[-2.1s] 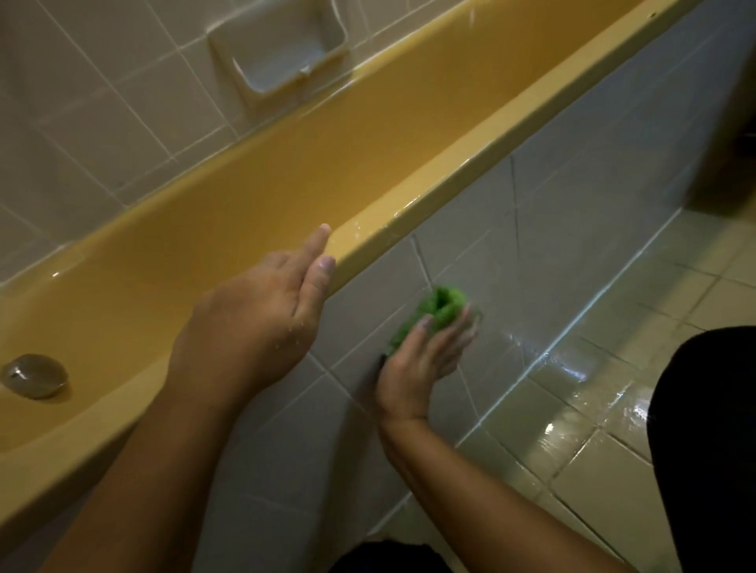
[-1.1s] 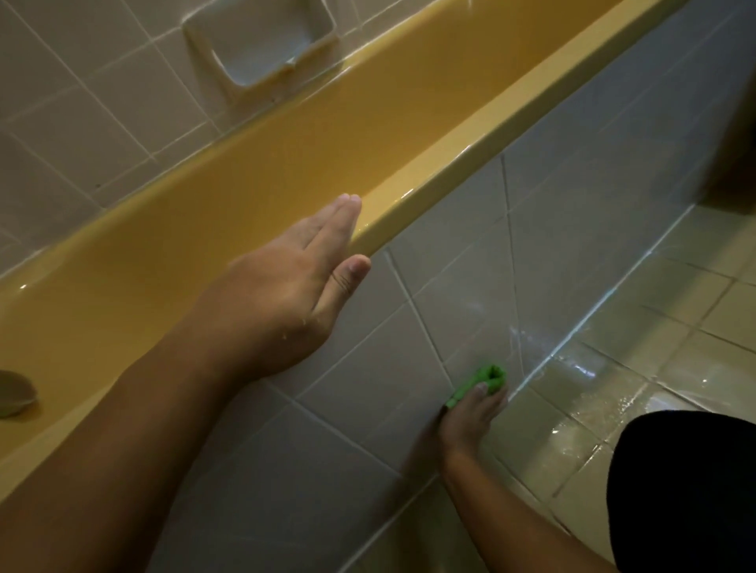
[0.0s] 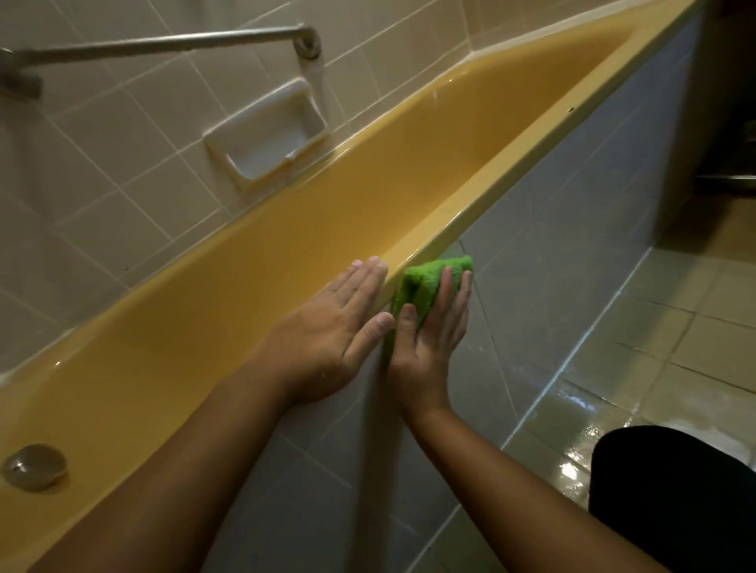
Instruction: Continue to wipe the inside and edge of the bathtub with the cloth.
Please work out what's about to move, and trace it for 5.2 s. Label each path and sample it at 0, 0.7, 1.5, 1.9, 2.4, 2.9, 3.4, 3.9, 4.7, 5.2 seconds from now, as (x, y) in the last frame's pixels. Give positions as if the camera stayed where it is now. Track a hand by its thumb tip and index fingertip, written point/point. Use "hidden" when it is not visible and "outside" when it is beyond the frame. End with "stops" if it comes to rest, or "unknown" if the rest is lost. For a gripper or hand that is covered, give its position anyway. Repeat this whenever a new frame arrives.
green cleaning cloth: (428, 287) (513, 403) (465, 252) (507, 341) (515, 407) (474, 264) (520, 287) (543, 366) (536, 207) (565, 335)
left hand: (387, 316)/(382, 260) (419, 296)/(410, 235) (451, 271)/(441, 217) (468, 266)/(455, 204) (470, 272)/(454, 206) (467, 240)/(455, 202) (487, 227)/(476, 185) (492, 232)/(480, 181) (532, 187)/(509, 156) (551, 188)/(537, 144)
right hand: (412, 305)/(451, 268) (514, 403)/(528, 409) (441, 271)/(485, 232) (502, 342)/(529, 333) (512, 403)/(523, 417) (452, 280)/(496, 252) (518, 292)/(543, 278) (545, 364)/(556, 375) (526, 222)/(558, 197) (562, 332)/(569, 345)

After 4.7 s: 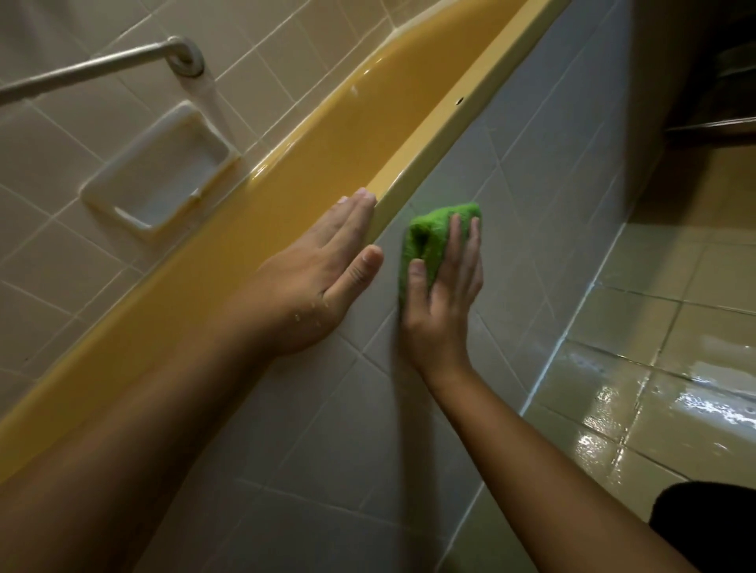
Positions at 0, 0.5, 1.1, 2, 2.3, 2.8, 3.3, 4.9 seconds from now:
green cleaning cloth: (435, 239) (528, 356) (460, 213) (545, 339) (504, 255) (484, 129) (549, 291) (521, 115)
left hand: (377, 246)/(369, 188) (405, 243)/(397, 169) (416, 189)/(407, 149) (444, 187)/(429, 129) (444, 181)/(429, 125) (458, 167)/(440, 111) (466, 167)/(447, 107) (462, 52)/(478, 54)
right hand: (424, 260)/(461, 220) (523, 355)/(537, 364) (444, 223)/(483, 193) (544, 336)/(556, 345) (503, 264)/(534, 249) (476, 146)/(509, 101) (546, 289)/(562, 289) (518, 118)/(554, 84)

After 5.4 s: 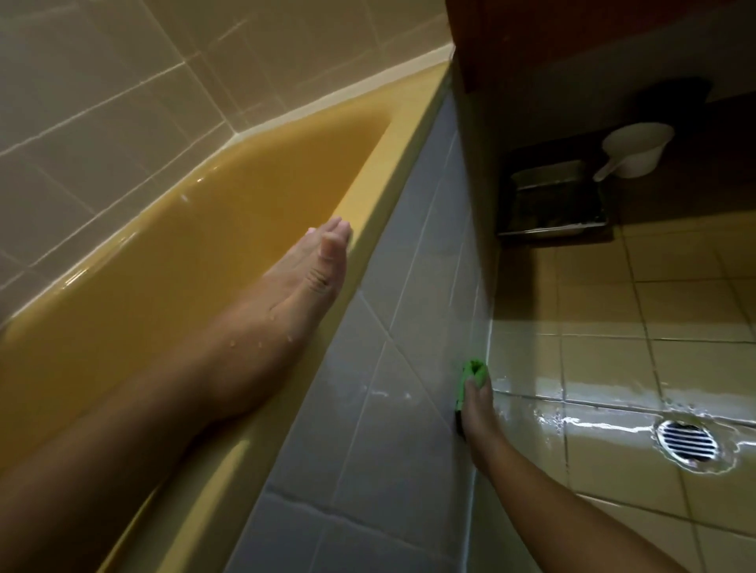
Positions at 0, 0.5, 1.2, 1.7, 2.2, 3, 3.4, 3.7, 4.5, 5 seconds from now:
green cleaning cloth: (471, 378) (450, 328) (458, 267) (474, 383) (410, 155) (480, 307) (482, 312) (456, 191) (448, 208) (577, 242)
right hand: (466, 376)/(467, 365) (441, 328)/(458, 315) (459, 261)/(471, 253) (469, 379)/(465, 377) (410, 171)/(431, 132) (482, 304)/(485, 308) (483, 307)/(491, 317) (449, 197)/(463, 182) (461, 192)/(460, 189) (543, 225)/(542, 208)

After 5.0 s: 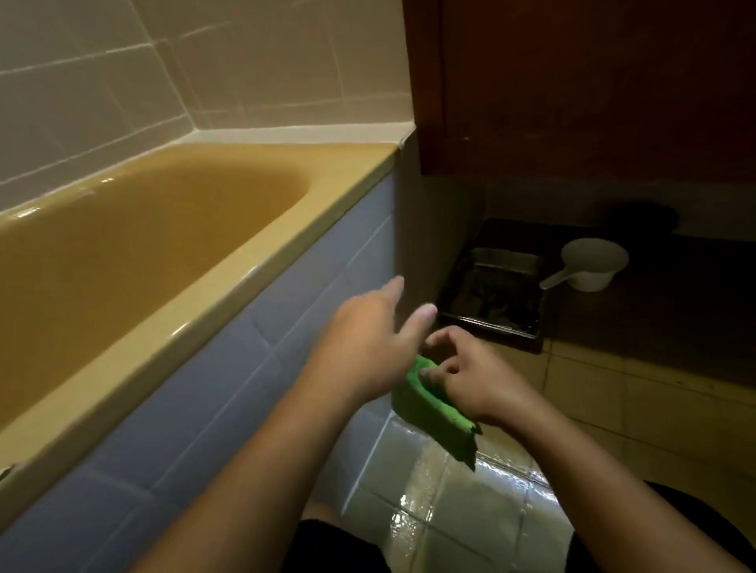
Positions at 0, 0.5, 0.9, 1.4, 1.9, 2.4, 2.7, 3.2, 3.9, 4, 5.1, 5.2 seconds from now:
green cleaning cloth: (435, 410) (509, 442) (454, 397) (436, 369) (437, 369) (400, 357) (361, 325) (329, 262) (384, 372) (386, 395) (384, 291) (390, 322)
left hand: (431, 303)/(401, 270) (479, 395)/(488, 386) (422, 347)/(412, 334) (431, 365)/(412, 333) (442, 381)/(418, 323) (391, 360)/(374, 351) (360, 324)/(347, 318) (281, 247)/(291, 227) (308, 245)/(308, 200) (307, 246)/(311, 199) (331, 222)/(336, 182) (334, 221)/(340, 179)
right hand: (419, 368)/(424, 349) (497, 361)/(487, 353) (464, 356)/(464, 350) (456, 353)/(454, 360) (453, 339)/(450, 327) (405, 356)/(402, 333) (383, 327)/(385, 296) (336, 274)/(352, 241) (393, 368)/(401, 364) (395, 387)/(400, 386) (392, 296)/(405, 279) (399, 324)/(409, 318)

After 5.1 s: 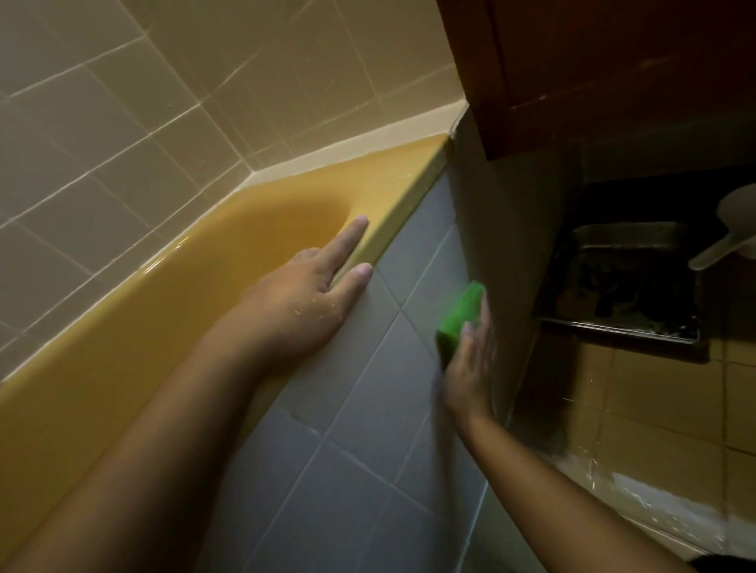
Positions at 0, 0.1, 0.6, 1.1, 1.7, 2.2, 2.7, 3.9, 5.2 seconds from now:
green cleaning cloth: (459, 319) (476, 349) (491, 382) (433, 255) (461, 235) (460, 218) (460, 199) (370, 200) (376, 213)
left hand: (369, 263)/(369, 208) (372, 261)/(372, 204) (384, 253)/(381, 194) (386, 224)/(373, 195) (401, 183)/(403, 168) (416, 191)/(406, 161) (396, 162)/(391, 162) (310, 239)/(319, 245) (340, 197)/(327, 186)
right hand: (470, 326)/(485, 298) (488, 353)/(500, 340) (514, 381)/(502, 390) (442, 247)/(465, 225) (473, 230)/(484, 203) unknown

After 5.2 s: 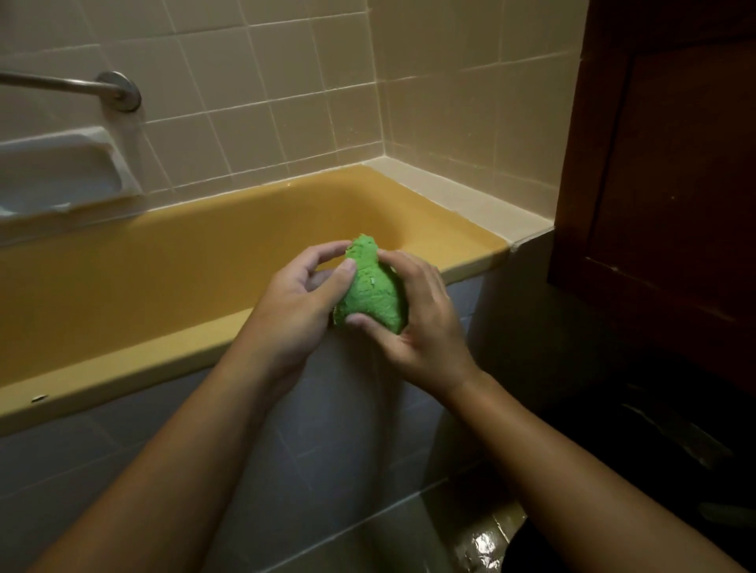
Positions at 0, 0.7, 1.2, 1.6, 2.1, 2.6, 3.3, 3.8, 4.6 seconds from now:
green cleaning cloth: (371, 289) (380, 427) (397, 430) (404, 439) (413, 434) (419, 331) (450, 256) (406, 265) (462, 251)
left hand: (349, 267)/(355, 249) (367, 387)/(366, 385) (374, 421)/(373, 396) (401, 444)/(394, 404) (413, 450)/(394, 419) (421, 337)/(397, 312) (335, 270)/(347, 262) (303, 259)/(326, 253) (486, 281)/(464, 232)
right hand: (354, 309)/(384, 254) (403, 424)/(405, 385) (432, 396)/(440, 365) (407, 458)/(420, 388) (422, 433)/(418, 415) (449, 321)/(457, 290) (458, 242)/(456, 229) (420, 259)/(419, 242) (521, 279)/(511, 234)

